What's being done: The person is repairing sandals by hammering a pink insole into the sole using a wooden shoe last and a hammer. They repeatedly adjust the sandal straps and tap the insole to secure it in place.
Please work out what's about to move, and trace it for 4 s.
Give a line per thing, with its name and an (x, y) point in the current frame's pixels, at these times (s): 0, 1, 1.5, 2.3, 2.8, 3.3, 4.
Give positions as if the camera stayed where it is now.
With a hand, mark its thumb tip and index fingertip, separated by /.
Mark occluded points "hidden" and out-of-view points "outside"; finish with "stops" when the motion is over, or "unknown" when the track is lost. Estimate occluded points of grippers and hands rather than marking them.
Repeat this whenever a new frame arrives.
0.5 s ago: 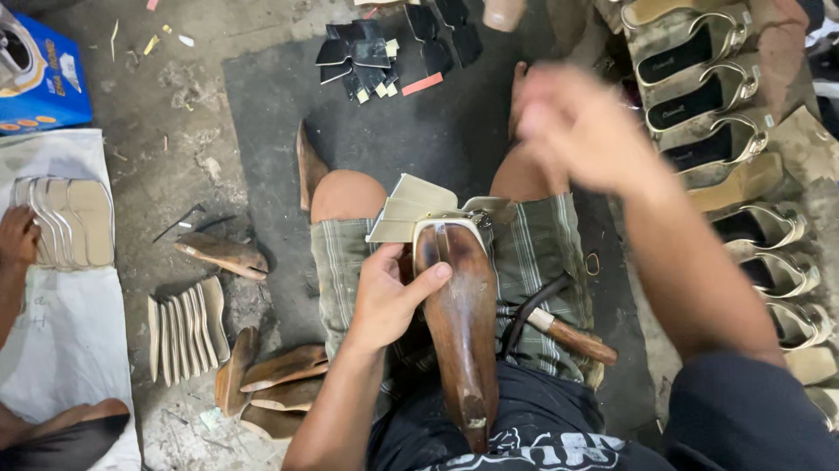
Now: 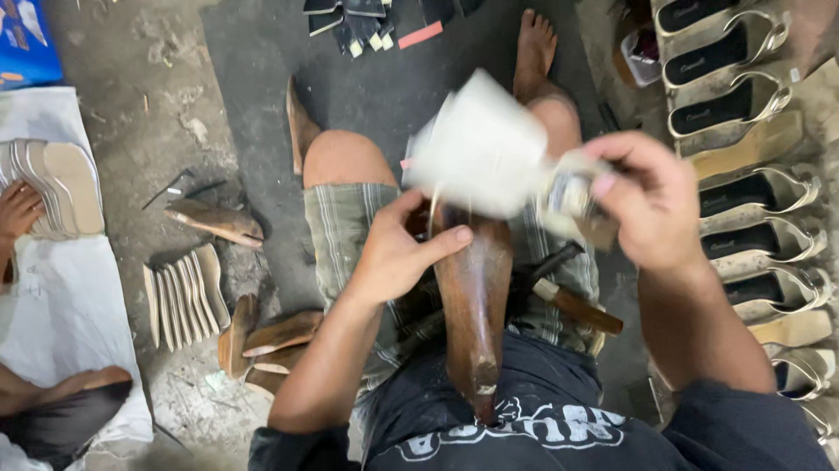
brown wooden shoe last with cream insole: (472, 294) (486, 296) (498, 306) (491, 307) (485, 304) (472, 310) (474, 305)
cream sandal strap with silver buckle: (511, 164) (479, 286) (496, 289) (490, 287) (492, 291) (486, 292) (474, 286)
left hand: (466, 237)/(462, 190) (457, 275)/(477, 208) (455, 254)/(457, 247) (440, 238)/(441, 236) (454, 272)/(454, 256) (483, 281)/(488, 249) (483, 267)/(484, 236)
right hand: (590, 181)/(578, 160) (552, 258)/(546, 259) (567, 256)/(564, 258) (555, 254)/(544, 253) (537, 262)/(537, 265) (524, 259)/(518, 262) (511, 273)/(489, 263)

